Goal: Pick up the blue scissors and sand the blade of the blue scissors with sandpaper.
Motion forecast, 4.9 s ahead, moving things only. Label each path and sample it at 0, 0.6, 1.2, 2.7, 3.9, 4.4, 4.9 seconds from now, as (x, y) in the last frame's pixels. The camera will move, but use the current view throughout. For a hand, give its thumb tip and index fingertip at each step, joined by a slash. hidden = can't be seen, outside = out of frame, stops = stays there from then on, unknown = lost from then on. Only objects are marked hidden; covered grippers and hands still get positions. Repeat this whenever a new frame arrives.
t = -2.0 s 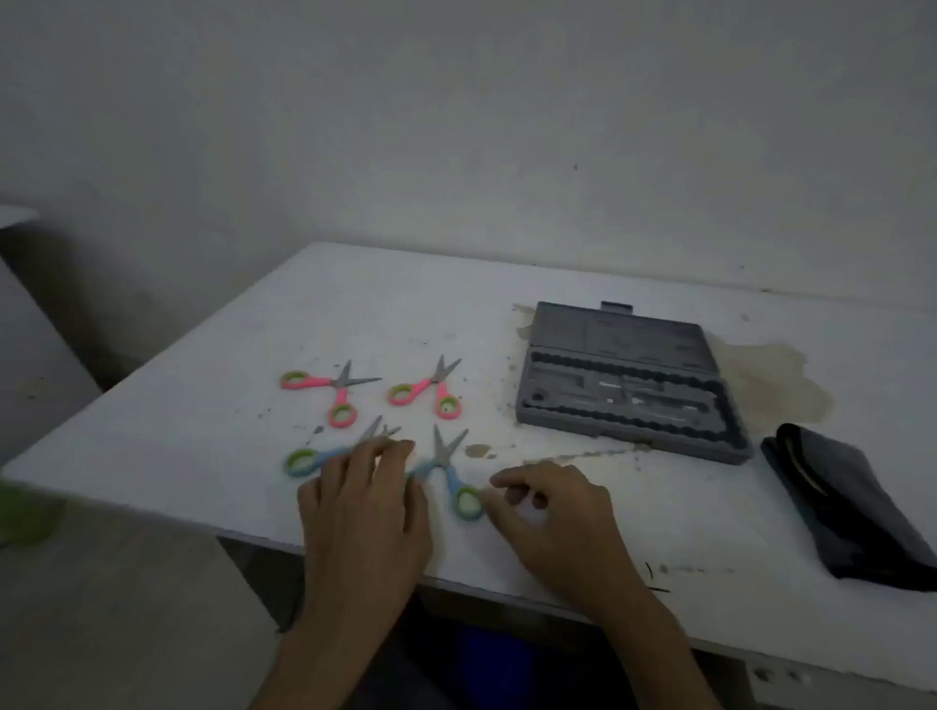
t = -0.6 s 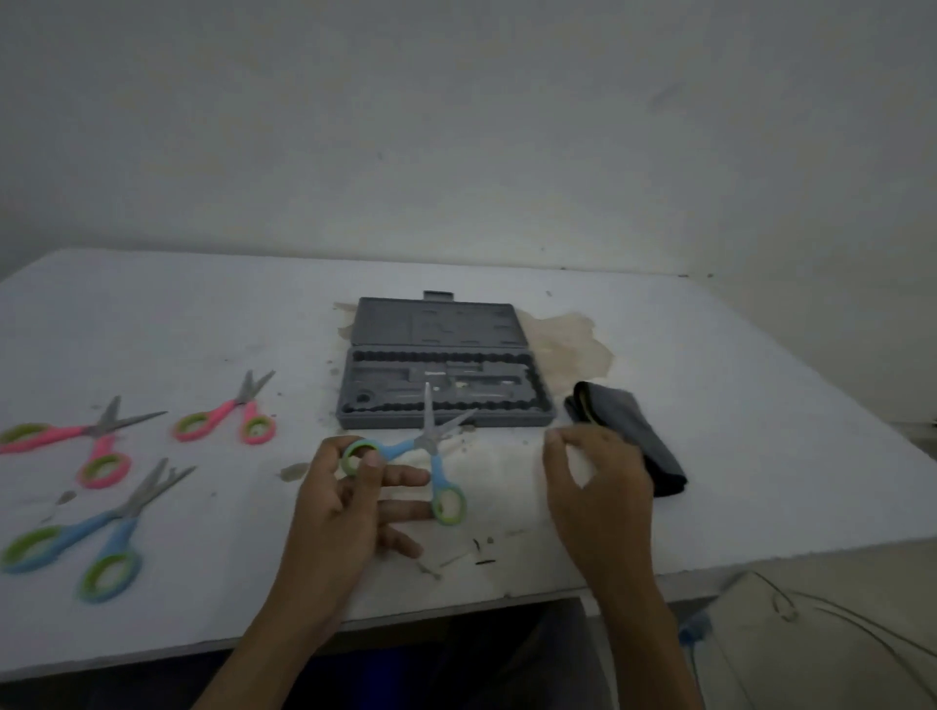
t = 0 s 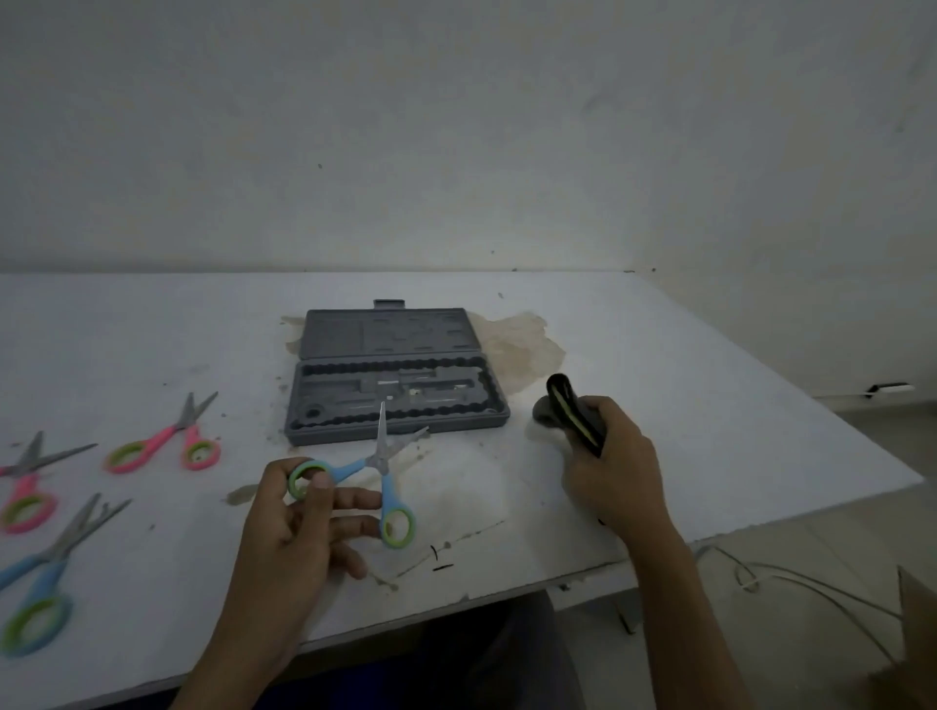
blue scissors with green finger rings: (379, 464) (398, 451) (375, 450) (376, 461) (387, 462) (383, 463) (376, 465)
dark gray folded sanding cloth: (571, 417) (555, 474) (474, 475) (426, 504) (450, 484) (438, 490) (420, 509)
left hand: (324, 468)/(340, 476) (346, 450)/(359, 463) (320, 449)/(336, 449) (324, 457)/(339, 453) (333, 462)/(345, 456) (326, 462)/(343, 465) (327, 460)/(342, 465)
right hand: (577, 448)/(567, 411) (500, 468)/(545, 462) (439, 492)/(462, 468) (402, 502)/(402, 459) (426, 481)/(433, 441) (400, 499)/(434, 473) (382, 515)/(393, 470)

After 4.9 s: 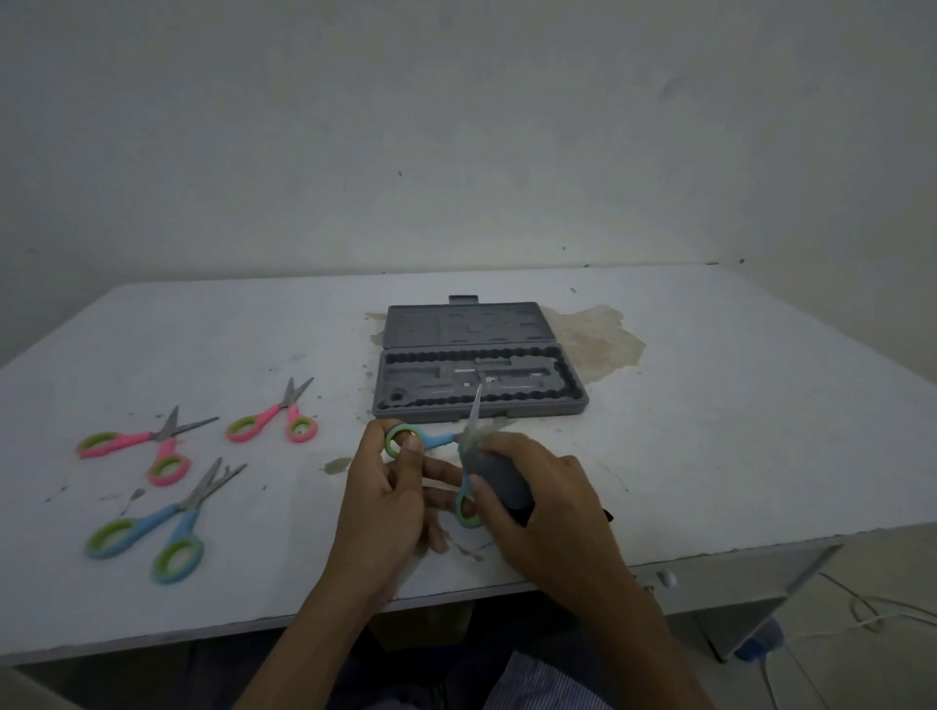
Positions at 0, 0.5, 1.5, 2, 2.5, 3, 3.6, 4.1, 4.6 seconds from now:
dark gray folded sanding cloth: (505, 479) (520, 471) (491, 484) (518, 466) (535, 464) (516, 465) (533, 489) (518, 491) (511, 480)
right hand: (468, 484)/(478, 442) (489, 465)/(491, 432) (465, 477)/(460, 438) (491, 460)/(485, 427) (508, 454)/(496, 433) (495, 468)/(498, 448) (513, 514)/(516, 459) (496, 491)/(503, 462) (491, 474)/(484, 439)

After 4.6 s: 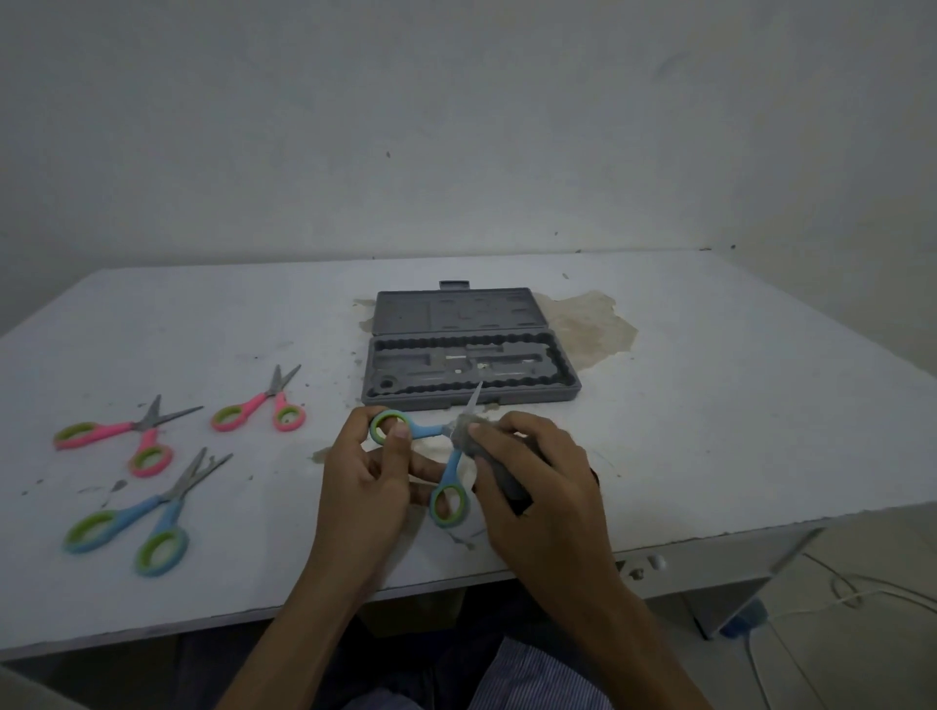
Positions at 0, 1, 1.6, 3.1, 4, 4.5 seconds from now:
blue scissors with green finger rings: (449, 432) (446, 434) (449, 433) (455, 431) (479, 427) (488, 443)
dark gray folded sanding cloth: (502, 467) (486, 472) (496, 468) (568, 446) (574, 438) (574, 448)
left hand: (402, 416)/(416, 426) (412, 422)/(423, 432) (398, 419)/(414, 428) (405, 420)/(419, 430) (408, 407)/(453, 408) (466, 498)/(449, 410)
right hand: (482, 462)/(475, 426) (466, 458)/(458, 425) (478, 464)/(474, 426) (549, 430)/(553, 397) (552, 424)/(546, 393) (562, 423)/(544, 397)

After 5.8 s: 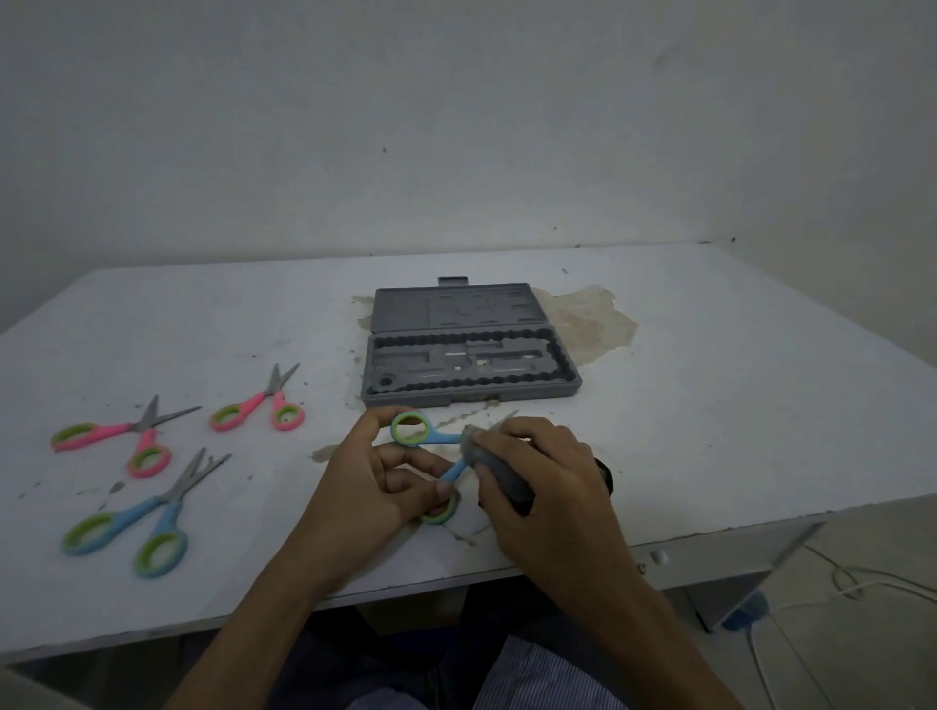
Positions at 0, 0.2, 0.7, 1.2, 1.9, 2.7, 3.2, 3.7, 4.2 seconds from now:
blue scissors with green finger rings: (461, 442) (458, 443) (464, 443) (460, 440) (452, 440) (462, 446) (480, 449) (488, 459) (454, 433)
dark gray folded sanding cloth: (507, 474) (504, 476) (515, 469) (518, 471) (492, 488) (503, 440) (519, 448) (588, 436) (546, 447)
left hand: (447, 487)/(426, 424) (446, 486)/(425, 434) (446, 483)/(419, 438) (449, 480)/(417, 438) (443, 481)/(415, 453) (449, 487)/(419, 442) (459, 474)/(445, 441) (464, 486)/(452, 442) (462, 487)/(404, 438)
right hand: (481, 471)/(479, 431) (483, 474)/(480, 434) (490, 463)/(488, 428) (496, 464)/(499, 427) (468, 478)/(467, 438) (481, 444)/(469, 396) (483, 455)/(507, 456) (553, 434)/(566, 439) (514, 404)/(507, 398)

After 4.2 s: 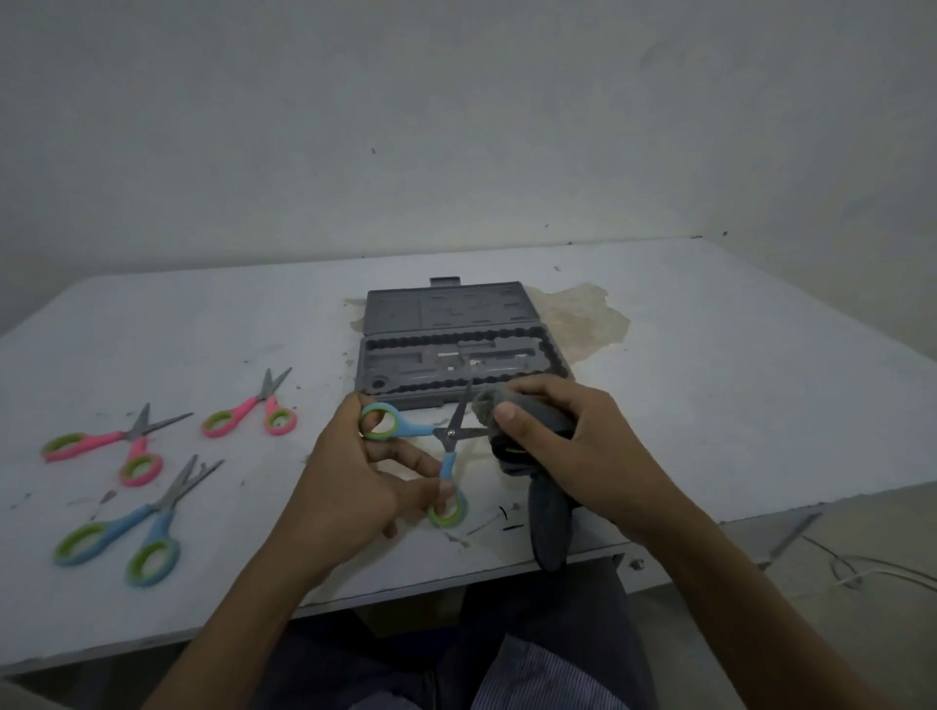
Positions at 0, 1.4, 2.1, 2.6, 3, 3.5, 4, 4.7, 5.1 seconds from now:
blue scissors with green finger rings: (445, 435) (470, 441) (462, 439) (457, 441) (458, 438) (451, 435) (455, 458) (422, 418) (424, 418)
dark gray folded sanding cloth: (537, 447) (550, 444) (517, 446) (502, 481) (499, 442) (495, 441) (510, 420) (473, 441) (485, 453)
left hand: (454, 489)/(395, 441) (472, 492)/(419, 438) (473, 492)/(424, 428) (457, 484)/(411, 425) (469, 485)/(453, 418) (428, 398)/(434, 394) (413, 386)/(420, 399) (372, 359)/(392, 386) (346, 364)/(372, 388)
right hand: (504, 405)/(498, 398) (506, 410)/(503, 406) (477, 457)/(480, 400) (473, 489)/(458, 451) (470, 459)/(458, 417) (457, 452)/(475, 459) (470, 428)/(474, 416) (447, 448)/(443, 420) (460, 460)/(449, 434)

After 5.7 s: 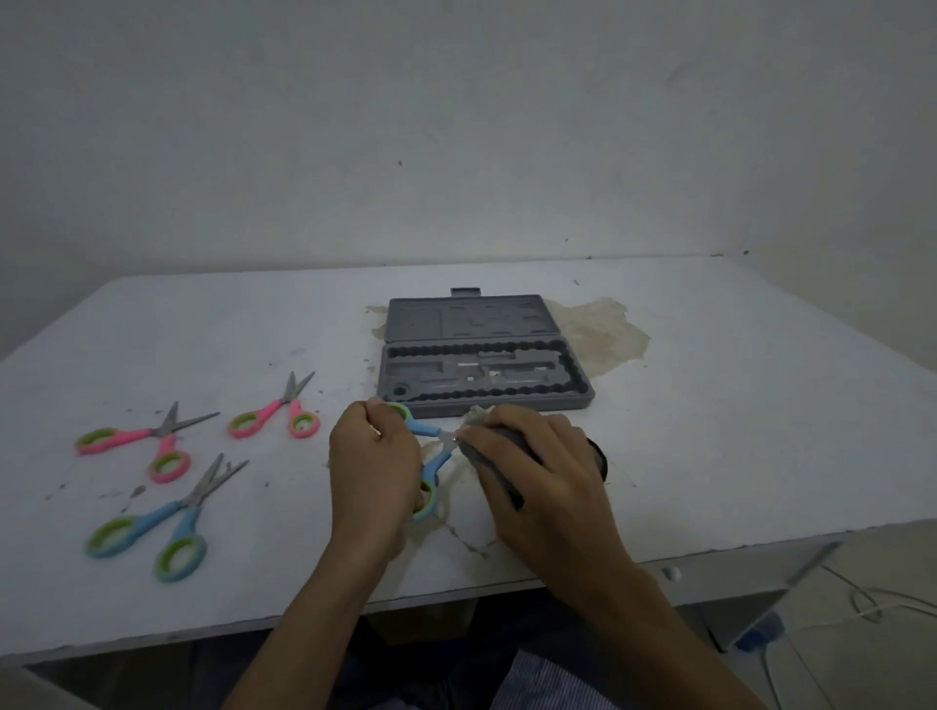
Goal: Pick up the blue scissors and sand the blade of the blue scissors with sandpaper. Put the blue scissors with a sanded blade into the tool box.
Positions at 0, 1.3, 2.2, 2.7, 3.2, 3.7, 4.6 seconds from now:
blue scissors with green finger rings: (445, 441) (390, 476) (417, 436) (428, 366) (444, 360) (439, 359) (436, 359)
dark gray folded sanding cloth: (507, 451) (462, 446) (536, 472) (536, 472) (518, 454) (518, 455) (491, 456)
left hand: (373, 392)/(401, 410) (395, 550)/(361, 443) (392, 503)/(394, 416) (396, 410)/(404, 345) (419, 373)/(425, 337) (410, 368)/(415, 341) (408, 384)/(397, 338)
right hand: (480, 457)/(469, 429) (431, 456)/(421, 431) (468, 418)/(457, 403) (492, 340)/(492, 320) (481, 463)/(498, 423) (481, 465)/(497, 424) (464, 459)/(473, 424)

